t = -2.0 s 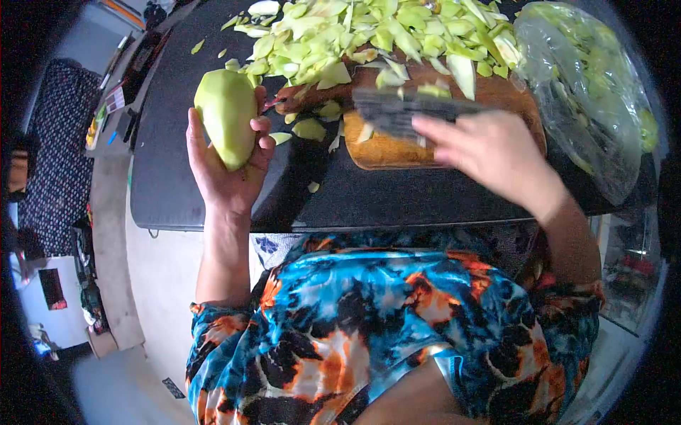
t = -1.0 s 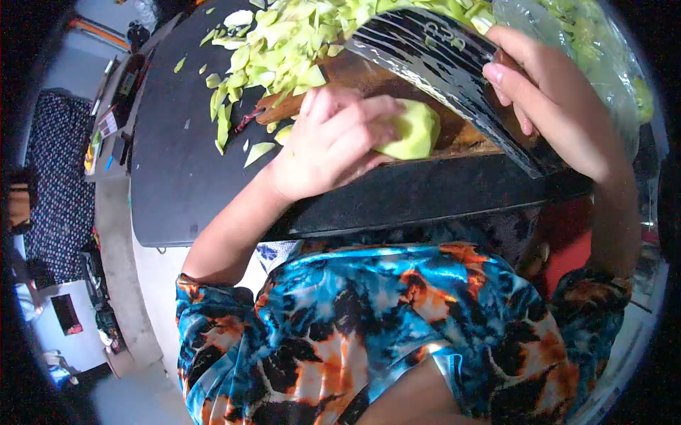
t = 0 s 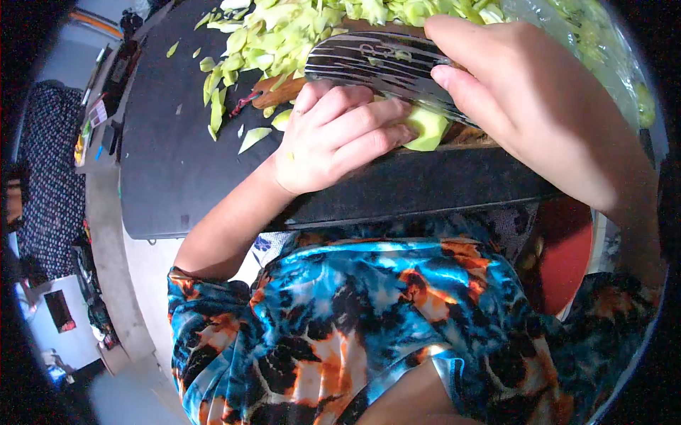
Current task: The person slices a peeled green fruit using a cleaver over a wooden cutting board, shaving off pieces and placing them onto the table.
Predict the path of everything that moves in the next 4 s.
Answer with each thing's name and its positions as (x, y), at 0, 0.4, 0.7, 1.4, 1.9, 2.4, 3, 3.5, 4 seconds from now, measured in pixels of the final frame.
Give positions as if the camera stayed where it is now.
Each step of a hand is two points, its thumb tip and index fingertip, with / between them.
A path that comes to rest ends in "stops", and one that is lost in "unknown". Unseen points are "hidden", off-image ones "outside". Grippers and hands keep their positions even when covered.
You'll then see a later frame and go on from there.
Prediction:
cleaver with wooden handle: (388, 66) (369, 73) (366, 71) (352, 67) (358, 60) (448, 5) outside (363, 6) (371, 14)
peeled green fruit: (421, 127) (416, 127) (412, 128) (398, 125) (367, 130) (403, 205) (407, 165) (275, 23) (274, 33)
left hand: (383, 143)/(404, 130) (374, 139)/(398, 127) (373, 138)/(396, 124) (393, 142)/(392, 98) (359, 137)/(345, 92) (410, 214)/(426, 153) (408, 183)/(403, 130) (286, 1)/outside (288, 3)/outside
right hand: (447, 70)/(454, 54) (423, 80)/(428, 61) (417, 93)/(422, 77) (402, 84)/(414, 72) (402, 73)/(412, 65) outside unknown

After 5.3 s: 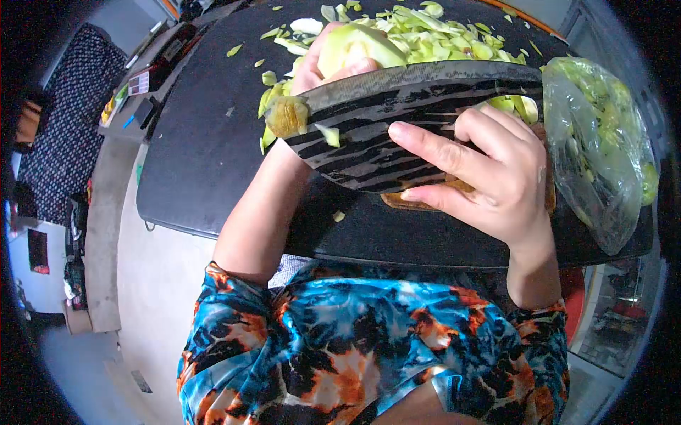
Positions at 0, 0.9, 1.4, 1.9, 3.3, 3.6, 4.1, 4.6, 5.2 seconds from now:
cleaver with wooden handle: (399, 119) (409, 124) (465, 99) (373, 130) (430, 100) (432, 103) (506, 87) (453, 91) (465, 100)
peeled green fruit: (360, 51) (371, 79) (377, 95) (384, 48) (317, 35) (371, 58) (366, 70) (373, 78) (380, 90)
left hand: (372, 62)/(363, 34) (396, 157)/(403, 104) (423, 116)/(412, 78) (414, 69)/(374, 19) (345, 38)/(316, 6) (369, 69)/(366, 30) (350, 40)/(372, 39) (367, 51)/(373, 37) (394, 66)/(388, 58)
right hand: (425, 202)/(404, 131) (443, 192)/(425, 124) (504, 182)/(512, 91) (406, 197)/(374, 155) (434, 143)/(453, 94) (435, 140)/(462, 100) (548, 101)/(526, 104) (486, 110)/(503, 44) (502, 112)/(508, 43)

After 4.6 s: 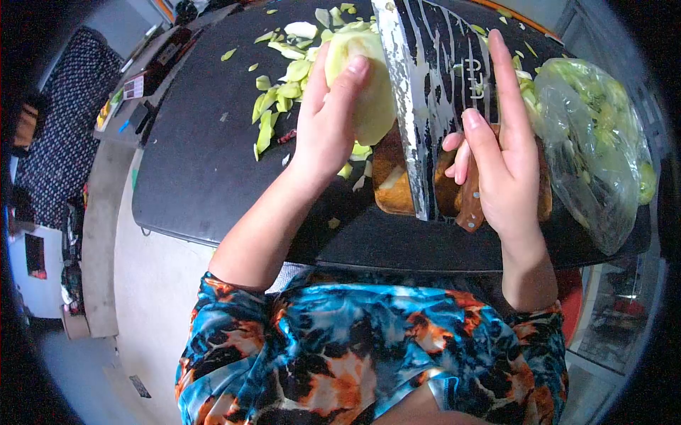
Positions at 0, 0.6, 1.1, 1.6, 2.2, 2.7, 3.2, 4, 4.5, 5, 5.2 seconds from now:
cleaver with wooden handle: (438, 96) (451, 104) (450, 126) (437, 127) (432, 124) (423, 125) (418, 123) (412, 122) (417, 122) (434, 121) (453, 107)
peeled green fruit: (362, 85) (368, 96) (372, 123) (372, 121) (375, 120) (370, 121) (369, 119) (358, 118) (369, 120) (372, 123) (375, 114)
left hand: (355, 59)/(361, 44) (381, 73)/(376, 65) (390, 88)/(393, 82) (371, 73)/(375, 96) (362, 70)/(376, 89) (357, 74)/(368, 70) (350, 77)/(372, 84) (320, 78)/(353, 80) (343, 73)/(366, 74) (394, 94)/(388, 83) (415, 121)/(390, 87)
right hand: (472, 114)/(488, 48) (487, 115)/(493, 46) (484, 134)/(470, 73) (475, 129)/(465, 68) (466, 129)/(460, 67) (456, 125)/(452, 68) (452, 130)/(447, 71) (446, 128)/(453, 65) (455, 135)/(452, 63) (473, 135)/(462, 61) (508, 135)/(525, 41)

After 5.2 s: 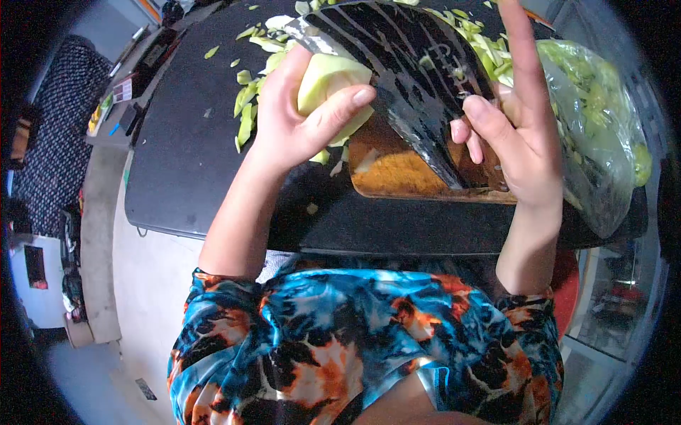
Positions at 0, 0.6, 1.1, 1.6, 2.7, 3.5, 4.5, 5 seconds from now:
cleaver with wooden handle: (415, 80) (459, 15) (389, 10) (409, 62) (417, 72) (427, 83) (450, 90) (465, 93)
peeled green fruit: (335, 93) (438, 112) (467, 106) (512, 89) (487, 101) (488, 114) (494, 119) (508, 119)
left hand: (375, 97)/(351, 66) (466, 183)/(442, 57) (381, 81)/(349, 31) (356, 82)/(347, 56) (374, 104)/(350, 92) (385, 84)/(368, 43) (415, 98)/(408, 80) (443, 111)/(441, 97)
right hand: (476, 105)/(488, 7) (420, 156)/(423, 88) (445, 120)/(441, 71) (484, 96)/(484, 41) (520, 87)/(480, 56) (512, 63)/(462, 79) (560, 88)/(509, 64) (580, 114)/(522, 62)

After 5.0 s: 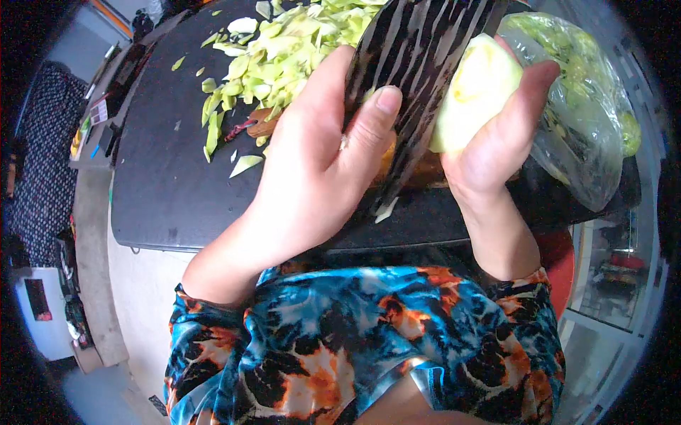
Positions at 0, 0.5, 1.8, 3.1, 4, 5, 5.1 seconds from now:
cleaver with wooden handle: (415, 69) (319, 67) (317, 56) (317, 56) (286, 80) (328, 12) (338, 17)
peeled green fruit: (476, 93) (439, 71) (377, 113) (366, 112) (190, 53) (269, 59) (266, 57)
left hand: (389, 92)/(389, 77) (296, 21)/(296, 34) (364, 116)/(347, 86) (348, 109)/(336, 83) (164, 47)/(163, 39) (283, 51)/(240, 18) (284, 54)/(240, 17)
right hand: (559, 79)/(485, 30) (464, 10)/(410, 26) (386, 50)/(355, 70) (372, 55)/(345, 69) (218, 152)/(234, 139) (378, 25)/outside (390, 27)/outside

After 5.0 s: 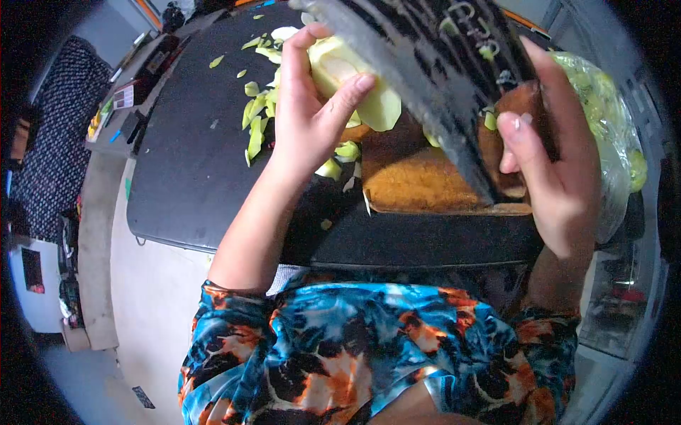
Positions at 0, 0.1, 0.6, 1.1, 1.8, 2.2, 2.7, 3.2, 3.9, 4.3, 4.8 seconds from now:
cleaver with wooden handle: (447, 69) (448, 72) (440, 123) (436, 151) (412, 164) (397, 151) (483, 93) (469, 89) (458, 110) (458, 110) (474, 92)
peeled green fruit: (356, 83) (354, 80) (358, 109) (357, 119) (349, 116) (332, 101) (340, 75) (341, 73) (563, 294) hidden hidden
peeled green fruit half: (433, 136) (433, 136) (433, 136) (433, 136) (433, 136) (433, 136) (433, 136) (433, 136) (433, 136) (433, 136) (462, 125)
left hand: (373, 79)/(331, 35) (373, 82)/(332, 34) (351, 63)/(365, 59) (324, 63)/(378, 68) (308, 72)/(352, 64) (292, 61)/(334, 45) (319, 71)/(352, 46) (329, 74)/(330, 61) (486, 162)/(486, 136) (411, 77)/(403, 78) (461, 142)/(439, 102)
right hand: (498, 105)/(485, 11) (497, 102)/(476, 11) (494, 141)/(481, 73) (480, 170)/(468, 109) (446, 179)/(442, 120) (426, 171)/(426, 114) (509, 74)/(501, 88) (494, 76)/(502, 52) (573, 291)/(572, 287) (564, 221)/(563, 210) (490, 106)/(487, 86)

